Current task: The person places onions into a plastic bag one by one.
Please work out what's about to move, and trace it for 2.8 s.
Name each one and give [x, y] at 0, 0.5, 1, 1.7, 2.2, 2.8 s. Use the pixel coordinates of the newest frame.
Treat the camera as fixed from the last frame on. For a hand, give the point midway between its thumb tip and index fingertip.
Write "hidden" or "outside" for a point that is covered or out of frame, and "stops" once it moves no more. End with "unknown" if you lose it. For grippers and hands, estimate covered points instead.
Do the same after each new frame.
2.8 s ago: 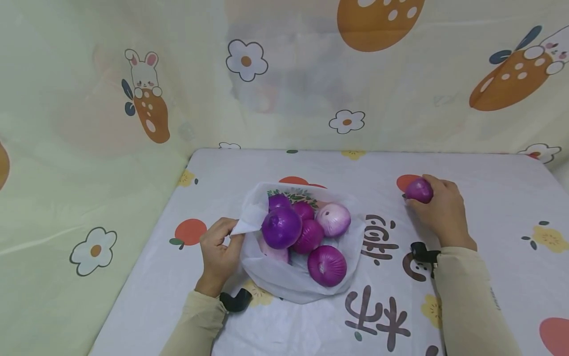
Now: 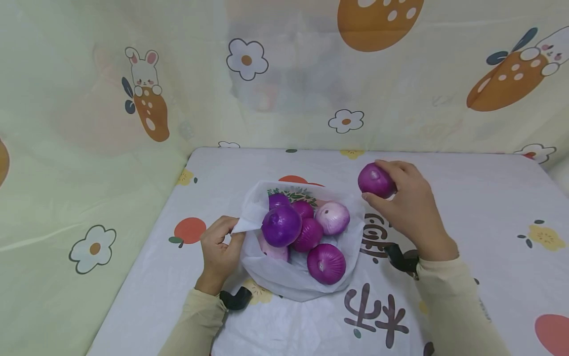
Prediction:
magenta-purple onion: [376, 181] [358, 187] [342, 194] [326, 203] [319, 208] hidden
right hand: [377, 181] [359, 188] [345, 195] [329, 204] [322, 208] unknown

